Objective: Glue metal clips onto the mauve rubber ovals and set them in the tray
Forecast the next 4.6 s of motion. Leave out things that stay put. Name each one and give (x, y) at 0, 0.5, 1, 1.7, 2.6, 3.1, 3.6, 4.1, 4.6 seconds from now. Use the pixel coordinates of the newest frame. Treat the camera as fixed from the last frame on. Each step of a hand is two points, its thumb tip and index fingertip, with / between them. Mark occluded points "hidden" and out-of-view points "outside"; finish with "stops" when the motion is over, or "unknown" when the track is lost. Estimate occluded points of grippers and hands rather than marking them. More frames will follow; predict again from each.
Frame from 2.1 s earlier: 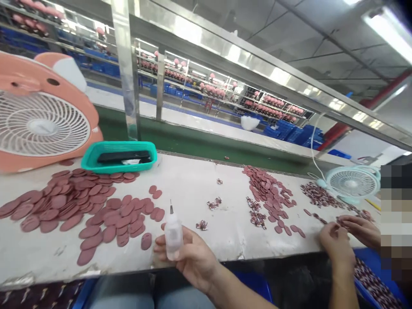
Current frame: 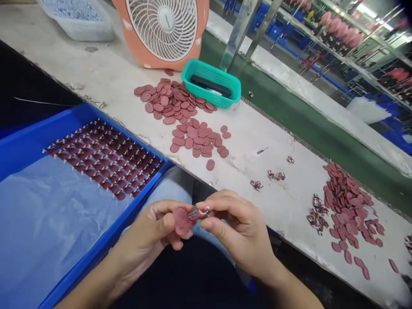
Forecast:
mauve rubber oval: (182, 221) (184, 220) (185, 219) (188, 228) (187, 216) (185, 217) (177, 216) (176, 217) (176, 205)
small metal clip: (199, 213) (194, 217) (191, 219) (193, 245) (191, 226) (188, 224) (180, 221) (176, 222) (178, 212)
left hand: (175, 215)/(190, 214) (182, 214)/(192, 221) (185, 209)/(192, 220) (190, 227)/(195, 227) (190, 211)/(194, 214) (187, 210)/(194, 214) (174, 210)/(184, 219) (176, 209)/(184, 218) (162, 200)/(183, 196)
right hand: (200, 223)/(198, 210) (196, 225)/(190, 216) (196, 228)/(189, 222) (201, 243)/(188, 238) (195, 227)/(188, 223) (196, 227)/(185, 220) (190, 226)/(180, 209) (181, 226)/(175, 219) (185, 214)/(176, 207)

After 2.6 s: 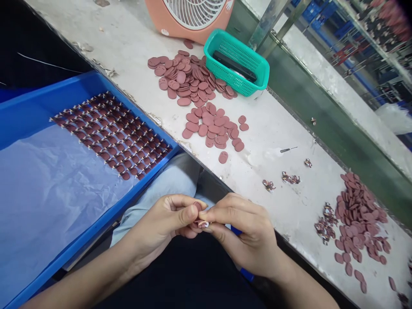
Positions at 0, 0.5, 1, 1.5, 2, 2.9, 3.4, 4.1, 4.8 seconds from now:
translucent glue bottle: (270, 155) (270, 155) (270, 155) (270, 155) (270, 155) (270, 155) (270, 155) (270, 155) (224, 197)
mauve rubber oval: (197, 210) (194, 212) (184, 209) (183, 210) (184, 197) (129, 171) (125, 183) (133, 180) (133, 180)
mauve rubber oval: (223, 158) (223, 158) (223, 158) (223, 158) (223, 158) (223, 158) (223, 158) (222, 156) (202, 205)
small metal clip: (203, 224) (200, 222) (188, 216) (185, 217) (188, 206) (119, 172) (118, 184) (129, 180) (129, 180)
left hand: (204, 207)/(204, 209) (199, 205)/(205, 209) (185, 202)/(192, 211) (187, 202)/(192, 211) (172, 190)/(192, 187) (130, 174)/(132, 175) (128, 182)/(128, 183) (218, 178)/(225, 157) (209, 213)/(211, 197)
right hand: (207, 224)/(200, 220) (207, 224)/(197, 216) (200, 223)/(192, 204) (191, 222)/(186, 213) (196, 209)/(188, 201) (168, 223)/(164, 221) (185, 200)/(178, 195) (250, 160)/(269, 153) (212, 193)/(213, 187)

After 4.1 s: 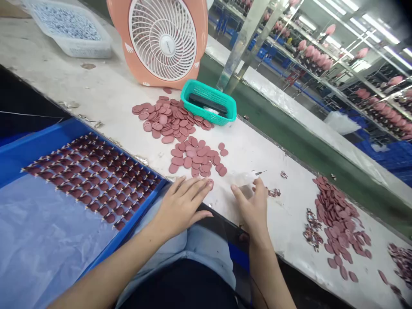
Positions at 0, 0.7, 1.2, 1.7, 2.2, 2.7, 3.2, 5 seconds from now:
translucent glue bottle: (242, 180) (216, 230) (247, 242) (248, 258) (250, 284) (255, 280) (251, 281) (232, 189)
mauve rubber oval: (210, 184) (196, 243) (172, 232) (179, 248) (181, 248) (182, 246) (182, 246) hidden
left hand: (208, 208)/(211, 187) (203, 250)/(202, 234) (169, 232)/(179, 215) (179, 253)/(183, 231) (181, 253)/(185, 232) (182, 255)/(186, 233) (182, 250)/(186, 230) unknown
right hand: (234, 185)/(249, 175) (203, 230)/(204, 220) (235, 248)/(237, 224) unknown

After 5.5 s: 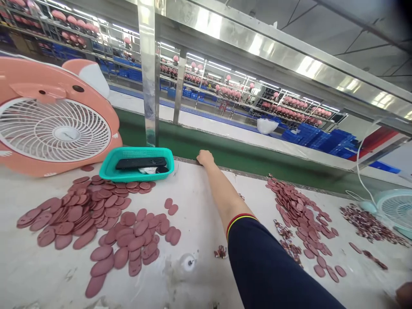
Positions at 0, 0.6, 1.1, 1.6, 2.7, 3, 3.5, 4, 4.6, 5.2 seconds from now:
small metal clip: (192, 193) outside outside outside hidden hidden hidden hidden hidden outside
right hand: (194, 153)/(197, 152) outside/(207, 305) unknown

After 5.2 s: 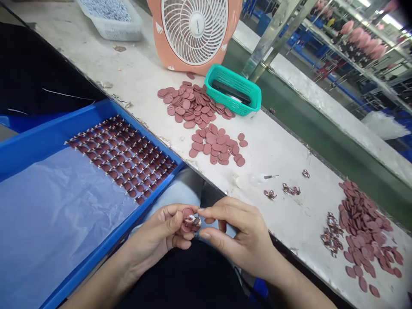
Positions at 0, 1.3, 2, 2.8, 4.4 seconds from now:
translucent glue bottle: (251, 180) (251, 180) (251, 180) (251, 180) (239, 219)
mauve rubber oval: (187, 217) (155, 177) (41, 147) (53, 142) (102, 149)
mauve rubber oval: (193, 153) (193, 153) (193, 153) (193, 153) (220, 246)
small metal clip: (193, 221) (142, 186) (28, 146) (43, 143) (96, 147)
left hand: (188, 217)/(197, 215) (175, 199)/(170, 200) (50, 149)/(41, 150) (64, 146)/(50, 148) (227, 235)/(218, 242)
right hand: (202, 234)/(196, 215) (175, 200)/(172, 193) (193, 200)/(187, 197) (217, 196)/(211, 192) (226, 245)/(225, 219)

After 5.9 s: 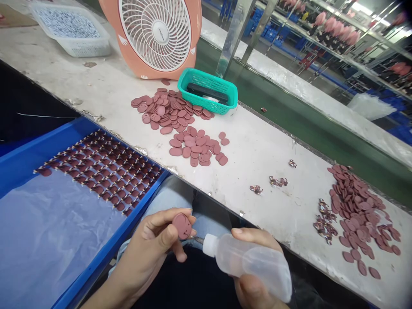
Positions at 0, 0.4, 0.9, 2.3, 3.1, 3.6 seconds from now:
translucent glue bottle: hidden hidden (255, 261) (240, 166) stops
mauve rubber oval: (182, 227) (181, 225) (182, 225) hidden hidden (188, 239)
small metal clip: hidden hidden hidden hidden (306, 148) (203, 231)

